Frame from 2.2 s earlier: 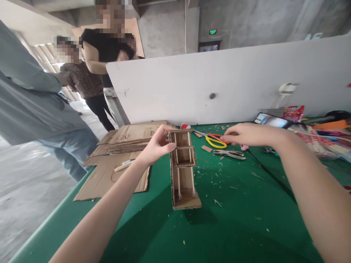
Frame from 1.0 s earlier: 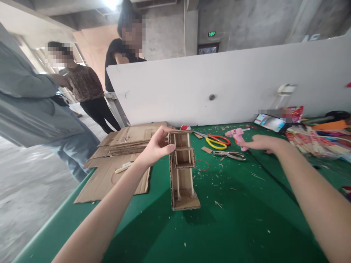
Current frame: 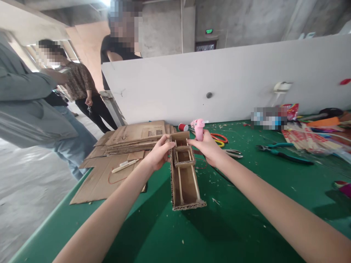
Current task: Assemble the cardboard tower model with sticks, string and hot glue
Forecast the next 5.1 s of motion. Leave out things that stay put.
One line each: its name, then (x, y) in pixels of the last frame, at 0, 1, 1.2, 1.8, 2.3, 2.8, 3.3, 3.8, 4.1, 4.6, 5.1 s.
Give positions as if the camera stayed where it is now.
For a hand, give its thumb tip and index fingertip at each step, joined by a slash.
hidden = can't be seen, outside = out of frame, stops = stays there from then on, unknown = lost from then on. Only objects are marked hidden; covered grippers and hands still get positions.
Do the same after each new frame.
cardboard tower model: (184, 169) (187, 171) (187, 172) (182, 167) (179, 165) (179, 167) stops
pink hot glue gun: (199, 128) (195, 131) (195, 132) (204, 124) (204, 132) (194, 138) stops
left hand: (177, 143)/(173, 140) (178, 145)/(172, 144) (178, 145)/(172, 144) (174, 142)/(167, 141) (170, 139)/(163, 138) (171, 141)/(166, 138) (171, 141)/(165, 138) (170, 142)/(165, 138) (167, 140)/(164, 137) (168, 139)/(167, 134) (167, 140)/(166, 135)
right hand: (187, 141)/(195, 133) (188, 144)/(191, 141) (188, 144)/(191, 142) (196, 133)/(200, 134) (201, 143)/(202, 145) (193, 146)/(198, 149) (194, 147)/(197, 148) (194, 147)/(199, 149) (196, 147)/(195, 147) (196, 148)/(195, 148) (196, 148)/(199, 149)

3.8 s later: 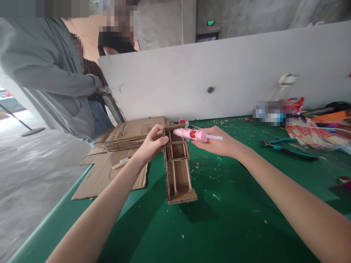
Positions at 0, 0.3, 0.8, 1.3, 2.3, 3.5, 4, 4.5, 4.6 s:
cardboard tower model: (178, 163) (177, 163) (177, 163) (176, 164) (170, 170) (165, 177) (160, 171) stops
left hand: (169, 137)/(164, 134) (166, 135)/(163, 133) (167, 135)/(166, 130) (166, 135)/(166, 131) (171, 138)/(170, 136) (174, 143)/(174, 143) (168, 136)/(171, 133) unknown

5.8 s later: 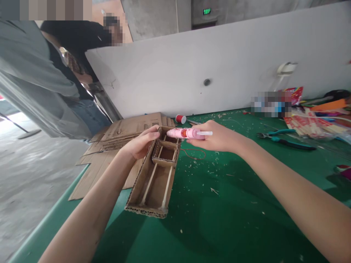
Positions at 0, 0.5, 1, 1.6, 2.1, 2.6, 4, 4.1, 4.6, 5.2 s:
cardboard tower model: (157, 169) (158, 170) (166, 162) (163, 142) (167, 147) (166, 147) (162, 151) (162, 151) (165, 150) (174, 155)
pink hot glue gun: (186, 134) (187, 133) (190, 130) (207, 116) (193, 136) (197, 146) stops
left hand: (160, 132)/(165, 130) (160, 134)/(163, 132) (160, 132)/(159, 130) (159, 130)/(151, 117) (167, 148)/(159, 128) (171, 148)/(158, 129) (161, 138)/(159, 127) (161, 138)/(158, 128) (157, 144)/(155, 133) (162, 133)/(156, 125)
right hand: (190, 142)/(201, 142) (190, 142)/(203, 142) (192, 140)/(194, 139) (202, 126)/(210, 133) (191, 140)/(197, 145) (189, 134)/(196, 130) (176, 139)/(173, 139) (175, 139)/(173, 140) (177, 145)/(167, 120) (176, 119)/(168, 116)

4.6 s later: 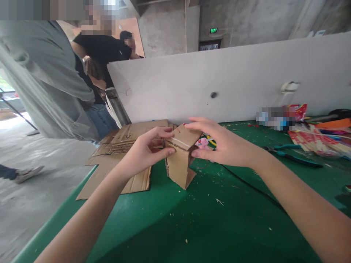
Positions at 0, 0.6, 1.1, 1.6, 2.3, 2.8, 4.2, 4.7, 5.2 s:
cardboard tower model: (180, 157) (187, 162) (189, 177) (190, 177) (191, 177) stops
left hand: (174, 151)/(171, 141) (179, 141)/(171, 133) (170, 136)/(166, 139) (173, 142)/(172, 140) (173, 144)/(175, 138) (175, 153)/(180, 141) (179, 149)/(173, 142) stops
right hand: (192, 153)/(183, 130) (191, 130)/(182, 125) (190, 136)/(181, 132) (190, 139)/(183, 136) (192, 138)/(184, 136) (190, 138)/(185, 136) (191, 141)/(184, 132) (266, 142)/(257, 139) (219, 146)/(229, 156)

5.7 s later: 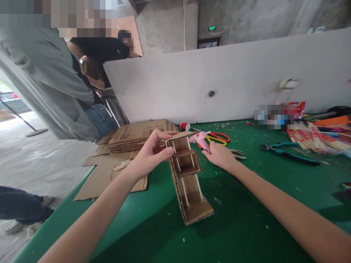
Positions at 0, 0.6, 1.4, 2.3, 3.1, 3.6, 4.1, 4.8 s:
cardboard tower model: (188, 177) (187, 177) (187, 178) (188, 178) (188, 179) (188, 182) (189, 185) (188, 185)
teal-handled cutting pliers: (284, 150) (284, 150) (284, 150) (284, 150) (288, 147) (292, 145) stops
left hand: (174, 148)/(168, 142) (174, 148)/(169, 142) (173, 149)/(170, 142) (174, 149)/(171, 143) (175, 152)/(173, 132) (176, 157)/(181, 137) (178, 162)/(183, 141) (176, 162)/(175, 145)
right hand: (204, 151)/(210, 149) (203, 151)/(211, 153) (202, 146)/(207, 152) (199, 145)/(209, 140) unknown

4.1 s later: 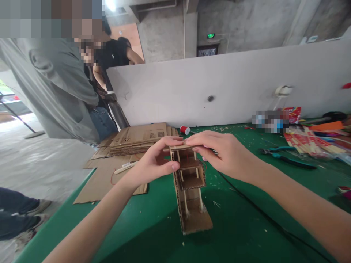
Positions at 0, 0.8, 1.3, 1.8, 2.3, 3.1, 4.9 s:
teal-handled cutting pliers: (281, 155) (281, 155) (271, 154) (269, 153) (244, 143) (224, 148) (228, 148)
left hand: (179, 165)/(185, 145) (178, 164)/(176, 148) (177, 156)/(176, 144) stops
right hand: (198, 149)/(183, 148) (206, 150)/(194, 130) unknown

